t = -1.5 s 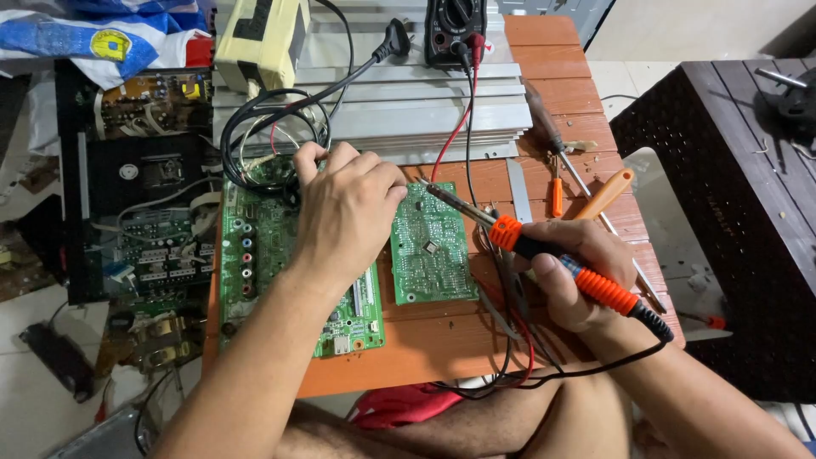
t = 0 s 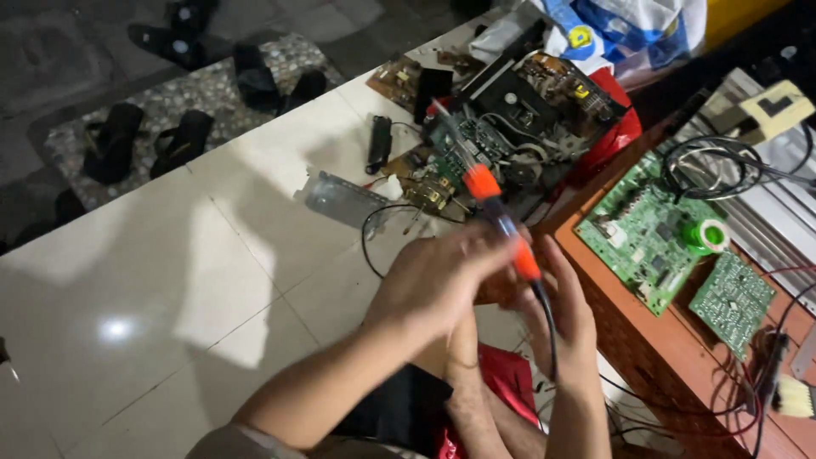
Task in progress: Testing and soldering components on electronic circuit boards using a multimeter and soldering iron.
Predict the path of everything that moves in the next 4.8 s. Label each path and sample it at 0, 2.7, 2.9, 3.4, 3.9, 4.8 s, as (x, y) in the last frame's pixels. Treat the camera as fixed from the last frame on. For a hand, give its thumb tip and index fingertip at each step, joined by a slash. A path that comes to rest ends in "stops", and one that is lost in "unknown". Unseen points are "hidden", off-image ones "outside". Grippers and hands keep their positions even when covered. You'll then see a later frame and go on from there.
orange and black soldering iron: (495, 210) (369, 226) stops
black multimeter probe: hidden outside outside outside (623, 456) outside
left hand: (514, 237)/(504, 282) (430, 340)/(435, 323) (517, 398)/(527, 363) (564, 411)/(562, 402) (562, 451)/(560, 449) (454, 412)/(466, 407)
right hand: (525, 297)/(546, 243) outside outside outside (608, 441)/(616, 432) outside

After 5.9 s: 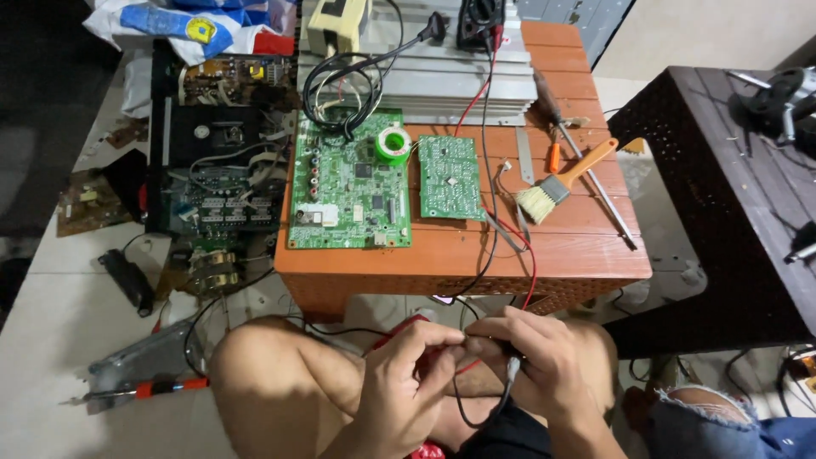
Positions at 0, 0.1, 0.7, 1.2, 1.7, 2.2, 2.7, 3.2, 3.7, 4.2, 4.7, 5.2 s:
black multimeter probe: (507, 356) (500, 348) (507, 293) (521, 139) (491, 155) stops
red multimeter probe: (427, 360) (423, 357) (441, 301) (373, 206) (379, 206) stops
left hand: (458, 354)/(460, 340) (454, 352)/(455, 339) (459, 306)/(459, 287) (390, 195)/(391, 194) stops
right hand: (472, 351)/(473, 334) (468, 345)/(470, 335) (470, 291)/(478, 295) (538, 108)/(501, 109) (480, 141)/(463, 135) (481, 140)/(465, 137) stops

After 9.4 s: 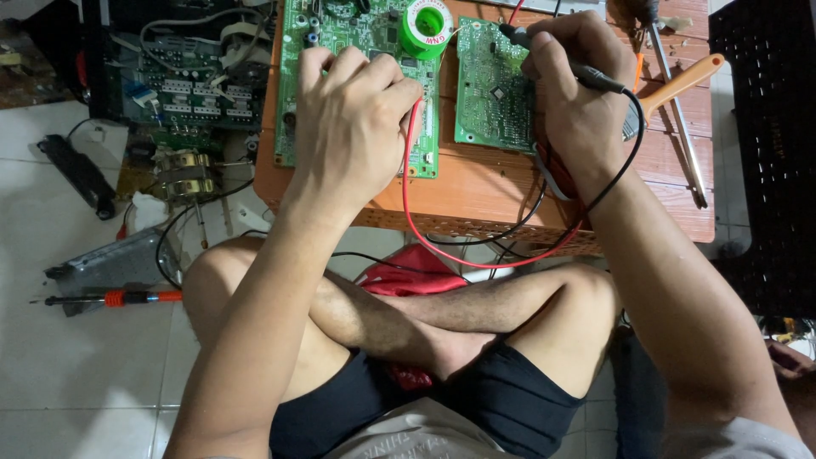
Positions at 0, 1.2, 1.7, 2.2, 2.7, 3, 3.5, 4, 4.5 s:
black multimeter probe: (562, 61) (562, 60) (565, 58) (564, 56) (561, 58) (562, 57) (579, 68) stops
right hand: (543, 44)/(536, 40) (542, 42)/(537, 38) (546, 40)/(537, 36) (541, 37)/(537, 29) (537, 41)/(531, 35) (536, 40)/(531, 34) (536, 41)/(539, 20) (537, 46)/(531, 41) (539, 48)/(531, 44)

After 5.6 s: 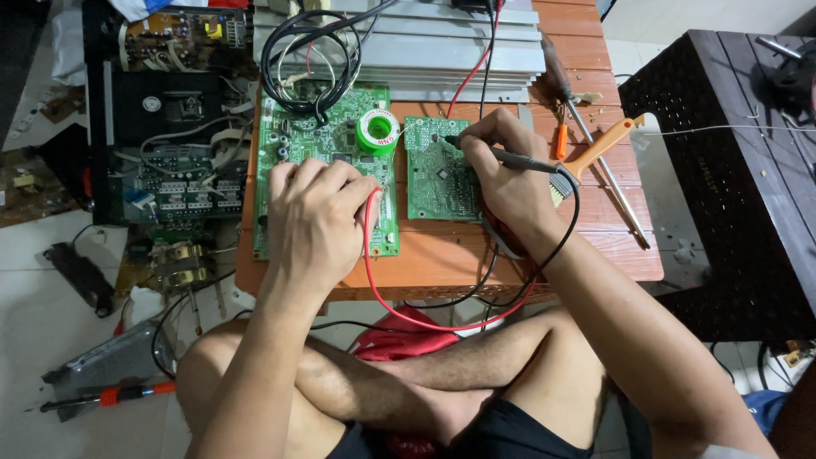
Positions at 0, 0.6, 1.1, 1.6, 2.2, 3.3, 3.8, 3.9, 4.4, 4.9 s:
black multimeter probe: (502, 156) (504, 155) (507, 156) (506, 157) (502, 157) (511, 161) (518, 174) stops
right hand: (469, 140)/(461, 139) (468, 138)/(461, 139) (468, 139)/(461, 143) (469, 139)/(462, 141) (468, 139)/(460, 140) (475, 140)/(465, 149) (482, 150)/(470, 177) (484, 152)/(469, 181) (481, 159)/(469, 193) (477, 163)/(463, 196)

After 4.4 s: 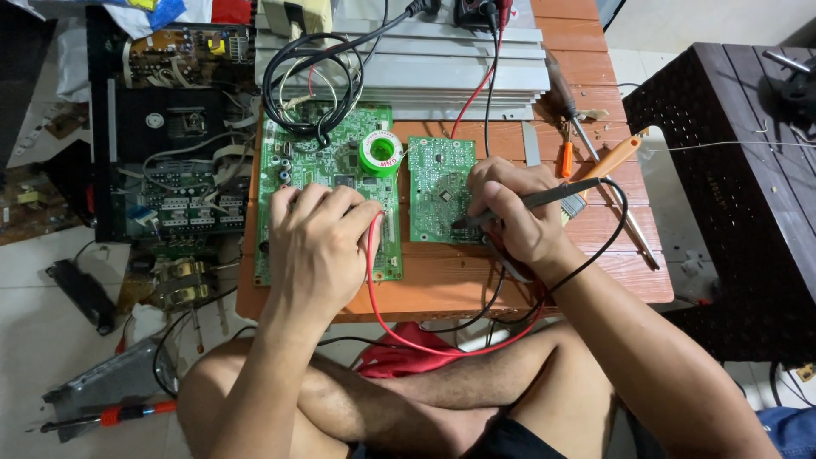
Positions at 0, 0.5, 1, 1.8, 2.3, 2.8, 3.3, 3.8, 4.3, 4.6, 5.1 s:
black multimeter probe: (527, 203) (524, 202) (527, 202) (526, 199) (525, 199) (527, 200) (498, 170) (494, 173) (497, 174) (494, 173) (505, 168)
right hand: (486, 183)/(473, 216) (481, 187)/(467, 220) (482, 183)/(469, 218) (479, 186)/(471, 223) (480, 186)/(470, 223) (479, 184)/(468, 221) (470, 150)/(460, 138) (468, 153)/(456, 143) (470, 152)/(457, 144) (470, 151)/(457, 141) (482, 150)/(466, 139)

